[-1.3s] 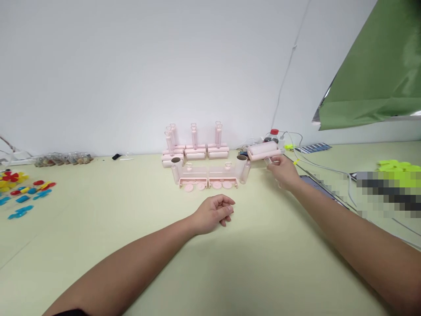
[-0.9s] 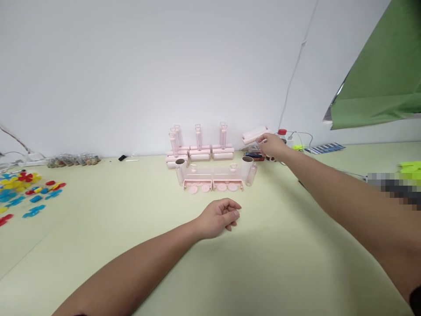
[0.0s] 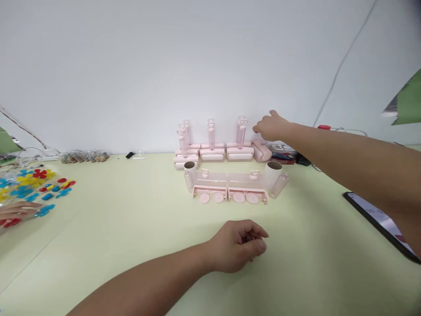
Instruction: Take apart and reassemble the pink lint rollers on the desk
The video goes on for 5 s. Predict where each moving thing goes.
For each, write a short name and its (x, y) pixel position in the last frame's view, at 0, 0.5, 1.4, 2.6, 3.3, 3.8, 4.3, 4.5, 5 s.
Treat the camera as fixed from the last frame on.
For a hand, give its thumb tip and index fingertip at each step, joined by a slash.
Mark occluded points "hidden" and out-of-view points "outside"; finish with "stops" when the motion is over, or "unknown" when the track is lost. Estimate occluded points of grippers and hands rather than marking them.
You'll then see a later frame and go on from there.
pink lint roller: (240, 151) (239, 151) (248, 205) (278, 202) (266, 210) (265, 211) (264, 211) (260, 213) (237, 212)
translucent lint roller cover: (240, 156) (239, 156) (238, 214) (211, 207) (208, 201) (209, 203) (210, 203) (212, 206) (209, 214)
left hand: (267, 246)/(267, 241) (268, 247)/(267, 241) (256, 224)/(254, 205) (204, 213)/(207, 195) (201, 207)/(200, 191) (206, 211)/(197, 187) (208, 211)/(200, 186) (214, 209)/(201, 184) (247, 240)/(233, 215)
right hand: (260, 136)/(261, 136) (238, 128)/(241, 125) (331, 183)/(311, 200) (316, 196)/(301, 201) (295, 204)/(282, 205) (292, 204)/(279, 207) (290, 205)/(279, 208) (291, 210)/(275, 209) (266, 280)/(278, 293)

